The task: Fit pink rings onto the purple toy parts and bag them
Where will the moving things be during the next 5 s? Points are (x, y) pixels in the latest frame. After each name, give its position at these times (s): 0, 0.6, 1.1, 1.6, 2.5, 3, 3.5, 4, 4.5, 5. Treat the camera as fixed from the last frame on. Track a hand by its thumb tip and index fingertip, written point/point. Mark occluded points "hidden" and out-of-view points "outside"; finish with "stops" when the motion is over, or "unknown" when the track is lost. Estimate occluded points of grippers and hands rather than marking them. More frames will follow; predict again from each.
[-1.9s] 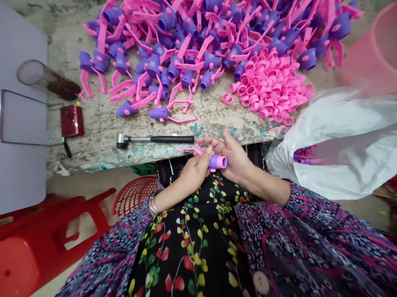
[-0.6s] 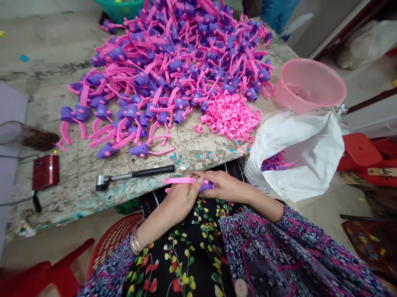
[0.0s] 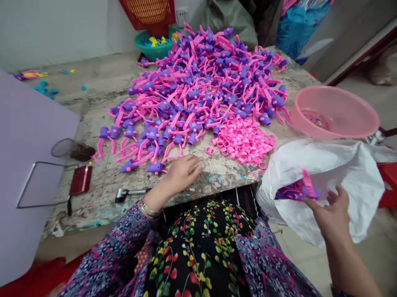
purple toy part with pink legs: hidden (186, 121) (172, 128) (192, 160) (200, 159) (194, 160) (195, 163) stops
small pink ring: (209, 151) (209, 151) (208, 151) (207, 151) (209, 154) (206, 159) (202, 156) stops
left hand: (204, 166)/(205, 161) (189, 132)/(191, 123) (180, 133)/(175, 124) (196, 168)/(192, 158) (199, 164)/(196, 152) (195, 156)/(201, 160) (191, 150)/(199, 173) (192, 153)/(196, 175) stops
right hand: (302, 190)/(332, 182) (253, 167)/(246, 161) (207, 152)/(210, 149) (205, 154)/(205, 149) (206, 156)/(208, 150) (204, 162)/(203, 154) (199, 162)/(197, 153) (202, 161)/(200, 150) (200, 161)/(198, 152) (198, 160)/(200, 156)

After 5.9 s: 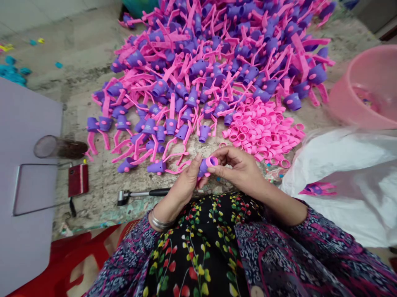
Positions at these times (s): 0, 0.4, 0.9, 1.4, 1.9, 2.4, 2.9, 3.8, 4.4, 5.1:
purple toy part with pink legs: (203, 167) (203, 168) (202, 166) (202, 167) (201, 165) (201, 167) (200, 169) (193, 168) (197, 170) (200, 172)
small pink ring: (213, 162) (211, 160) (209, 160) (209, 160) (215, 161) (210, 163) (209, 165) (208, 167) (204, 165) (207, 168)
left hand: (198, 154)/(204, 180) (198, 152)/(204, 178) (197, 153)/(203, 177) (197, 153)/(205, 176) (193, 153)/(200, 177) (194, 156)/(200, 178) (195, 158)/(198, 181) (197, 162)/(194, 175) (192, 158)/(195, 180) (193, 159)/(197, 182)
right hand: (207, 168)/(211, 161) (210, 168)/(208, 154) (205, 165)/(208, 158) (208, 167)/(204, 155) (213, 167)/(210, 160) (205, 171)/(208, 161) (205, 173)/(207, 165) (207, 173)/(204, 166) (201, 174)/(201, 165) (204, 178)/(204, 168)

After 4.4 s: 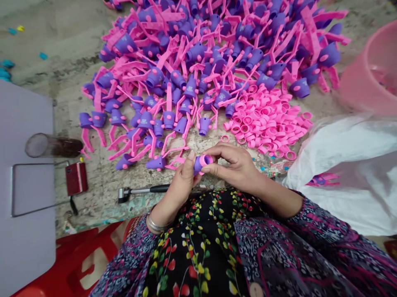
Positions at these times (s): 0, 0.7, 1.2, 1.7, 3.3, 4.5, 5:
purple toy part with pink legs: (198, 165) (201, 167) (207, 177) (208, 179) (204, 191) (208, 188) hidden
small pink ring: (206, 160) (209, 163) (228, 181) (224, 184) (217, 192) (217, 186) hidden
left hand: (192, 152)/(196, 176) (194, 153)/(198, 178) (218, 172)/(211, 172) (220, 174)/(208, 173) (204, 176)/(208, 193) (205, 173)/(212, 195) (204, 177)/(206, 176)
right hand: (203, 170)/(202, 160) (206, 174)/(205, 163) (227, 134)/(198, 155) (218, 147)/(202, 152) (218, 152)/(184, 169) (217, 171)/(194, 171) unknown

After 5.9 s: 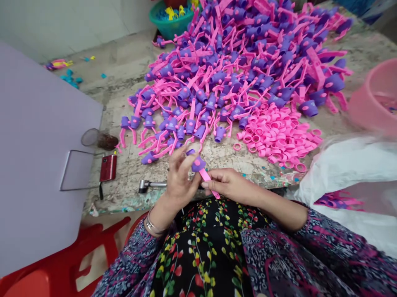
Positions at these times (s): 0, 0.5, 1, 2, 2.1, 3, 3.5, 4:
purple toy part with pink legs: (200, 167) (203, 157) (209, 161) (218, 164) (215, 167) (214, 174) stops
small pink ring: (237, 147) (237, 147) (236, 147) (229, 166) (229, 168) (228, 174) stops
left hand: (198, 171)/(198, 155) (210, 161)/(206, 154) (217, 169)/(214, 153) (217, 175)/(219, 157) (217, 177)/(219, 157) (222, 183)/(215, 170) (218, 176)/(218, 171) (220, 175)/(218, 172)
right hand: (200, 185)/(206, 192) (217, 169)/(218, 180) (234, 149)/(236, 149) (227, 170)/(223, 162) (228, 173)/(223, 165) (227, 180)/(219, 169) stops

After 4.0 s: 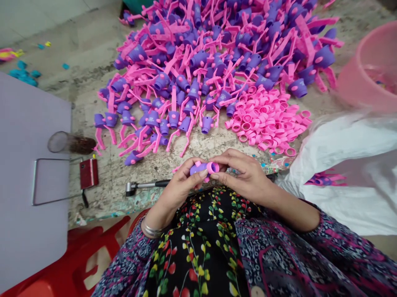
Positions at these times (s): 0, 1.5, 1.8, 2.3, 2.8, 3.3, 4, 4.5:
purple toy part with pink legs: (198, 170) (199, 174) (199, 173) (199, 174) (200, 175) (207, 181) (204, 181) (203, 179)
small pink ring: (213, 167) (211, 173) (212, 170) (213, 173) (213, 173) (222, 181) (218, 179) (216, 177)
left hand: (207, 171)/(206, 167) (209, 174)/(207, 172) (209, 172)/(204, 170) (209, 174)/(206, 172) (209, 172)/(209, 172) (223, 192)/(212, 179) (221, 190)/(210, 178) (217, 186)/(208, 175)
right hand: (213, 175)/(208, 165) (210, 180)/(204, 169) (210, 177)/(206, 168) (212, 178)/(204, 172) (217, 173)/(207, 165) (216, 143)/(201, 156) (219, 154)/(209, 158) (214, 184)/(210, 173)

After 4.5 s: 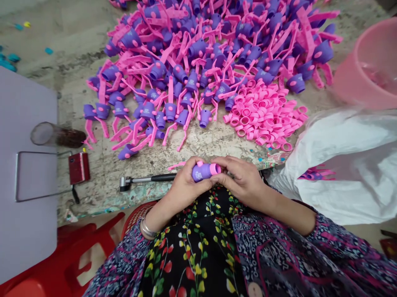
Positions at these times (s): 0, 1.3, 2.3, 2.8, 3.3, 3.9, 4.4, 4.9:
purple toy part with pink legs: (201, 172) (200, 176) (197, 175) (197, 176) (204, 176) (207, 182) (208, 181) (195, 184)
small pink ring: (215, 169) (212, 175) (211, 173) (211, 174) (218, 175) (217, 185) (213, 183) (204, 183)
left hand: (215, 179)/(205, 169) (210, 187)/(202, 176) (208, 182)/(202, 172) (208, 184)/(202, 174) (211, 184)/(206, 174) (208, 172)/(208, 171) (204, 171)/(207, 166) (189, 171)/(197, 180)
right hand: (212, 177)/(208, 167) (210, 182)/(207, 171) (204, 177)/(219, 182) (204, 179)/(216, 183) (221, 141)/(205, 155) (215, 147)/(191, 162) (206, 150)/(191, 153) (205, 144)/(188, 159)

